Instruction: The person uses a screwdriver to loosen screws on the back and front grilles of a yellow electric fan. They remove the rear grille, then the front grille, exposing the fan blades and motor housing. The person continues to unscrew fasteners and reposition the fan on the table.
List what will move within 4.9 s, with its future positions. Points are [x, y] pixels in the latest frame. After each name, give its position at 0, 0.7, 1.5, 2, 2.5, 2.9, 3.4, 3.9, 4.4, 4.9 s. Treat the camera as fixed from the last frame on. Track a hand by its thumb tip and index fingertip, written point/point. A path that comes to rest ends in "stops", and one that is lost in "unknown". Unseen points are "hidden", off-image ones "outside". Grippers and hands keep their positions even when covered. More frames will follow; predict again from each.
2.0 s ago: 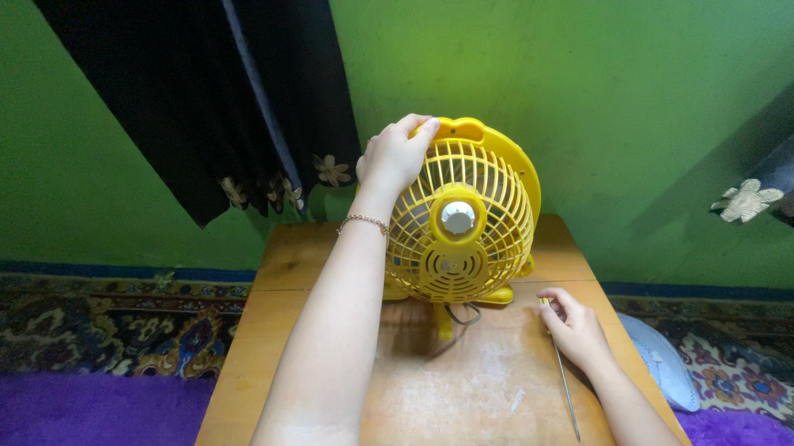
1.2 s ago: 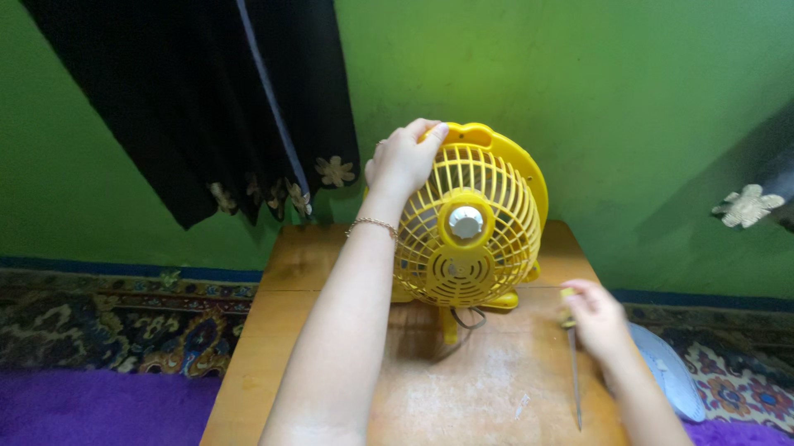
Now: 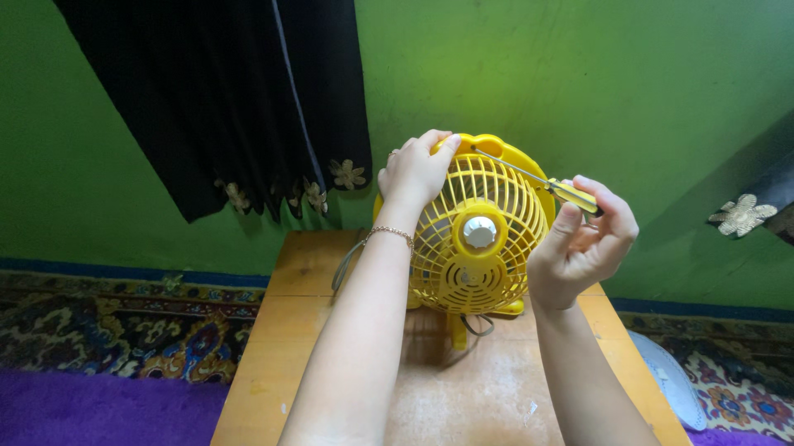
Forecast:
yellow-handled screwdriver: [540, 181] [530, 164] [538, 160] [525, 166] [518, 165] [487, 174] [528, 151] [485, 163] [546, 154] [533, 168]
left hand: [454, 138]/[448, 138] [448, 140]/[455, 133] [446, 153]/[472, 129] [442, 149]/[468, 127] [448, 150]/[471, 128] stops
right hand: [571, 205]/[597, 195] [553, 177]/[559, 158] [557, 168]/[567, 161] [522, 164]/[544, 169] [520, 181]/[552, 178] [497, 219]/[504, 213] [558, 110]/[547, 99] [524, 175]/[513, 167] [565, 126]/[585, 142] [538, 180]/[553, 182]

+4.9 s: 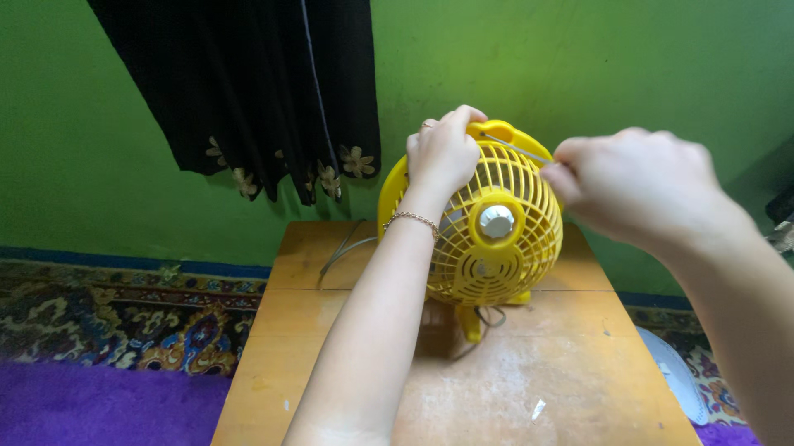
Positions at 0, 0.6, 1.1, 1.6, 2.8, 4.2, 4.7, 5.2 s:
yellow-handled screwdriver: [550, 162] [544, 166] [556, 140] [538, 160] [553, 160] [554, 171] [557, 170] [552, 181]
right hand: [554, 175]/[569, 178] [549, 173]/[569, 191] [584, 110]/[591, 128] [658, 148]/[617, 144] [560, 167]/[569, 173] [567, 182]/[569, 170] [572, 170]/[566, 174] [551, 192]/[587, 211]

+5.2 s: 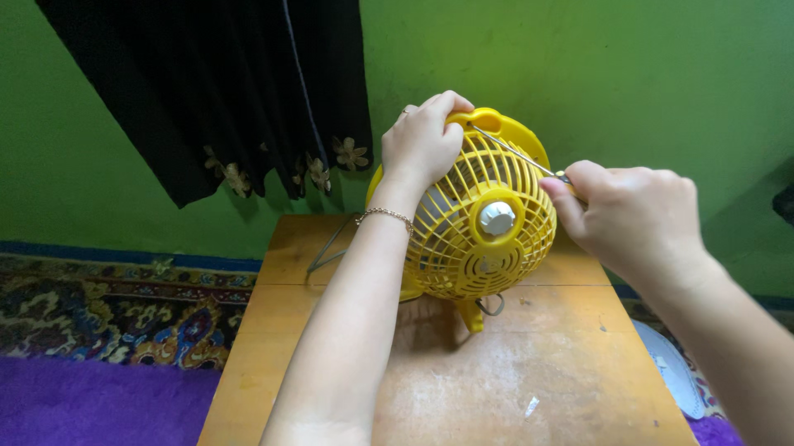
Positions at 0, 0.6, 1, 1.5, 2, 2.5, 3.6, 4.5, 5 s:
yellow-handled screwdriver: [548, 172] [555, 151] [555, 146] [540, 149] [547, 149] stops
right hand: [547, 184]/[584, 203] [560, 166]/[610, 164] [576, 140]/[585, 127] [552, 159]/[555, 159] [553, 167]/[549, 146] [572, 161]/[564, 155] [563, 154]/[559, 151] [561, 152]/[565, 132] [566, 151]/[555, 159]

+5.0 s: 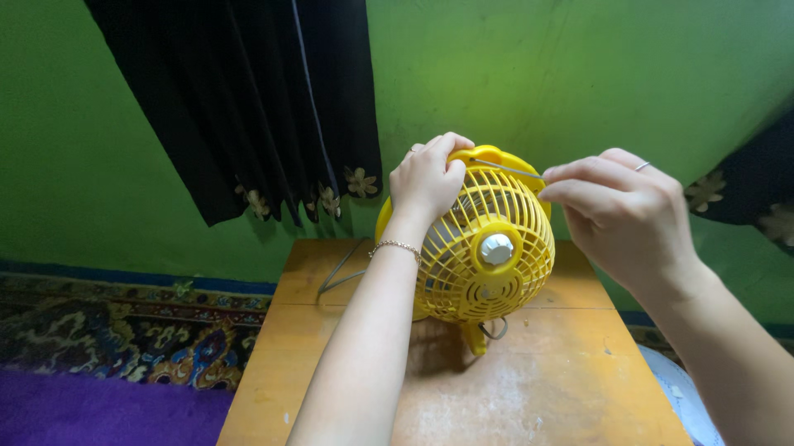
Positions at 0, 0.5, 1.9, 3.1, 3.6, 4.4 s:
right hand: [558, 183]/[548, 191] [556, 180]/[564, 182] [558, 181]/[563, 165] [550, 197]/[542, 173] [575, 192]/[560, 197] [551, 181]/[555, 165]

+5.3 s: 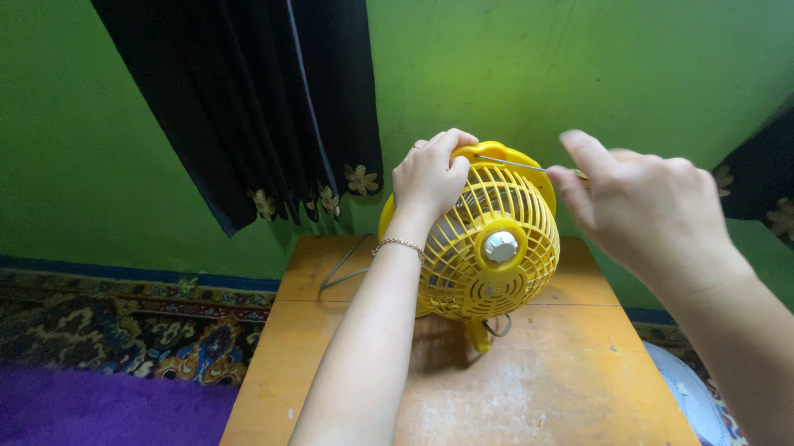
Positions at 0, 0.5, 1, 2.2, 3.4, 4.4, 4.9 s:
yellow-handled screwdriver: [546, 170] [545, 173] [554, 170] [551, 158] [563, 177] [565, 205] [564, 213]
right hand: [565, 178]/[579, 149] [561, 186]/[553, 179] [574, 183]/[564, 190] [583, 158]/[575, 161] [579, 183]/[583, 186] [588, 222]/[584, 205] [590, 241]/[591, 223]

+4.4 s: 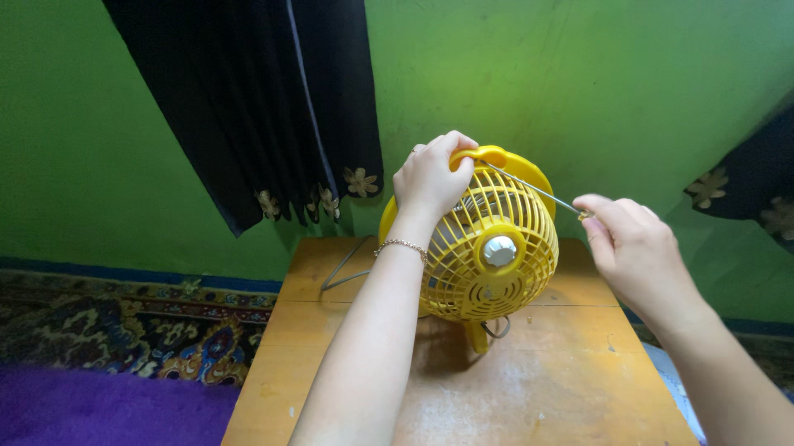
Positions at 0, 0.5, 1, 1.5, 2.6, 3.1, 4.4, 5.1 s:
yellow-handled screwdriver: [564, 204] [563, 213] [553, 215] [557, 213] [553, 216] [550, 192] [548, 187] [547, 182]
right hand: [587, 222]/[583, 204] [589, 240]/[590, 223] [580, 242]/[580, 225] [583, 234]/[585, 218] [577, 235]/[582, 222] [568, 203]/[576, 198] [593, 229]/[554, 202] [567, 195]/[560, 180]

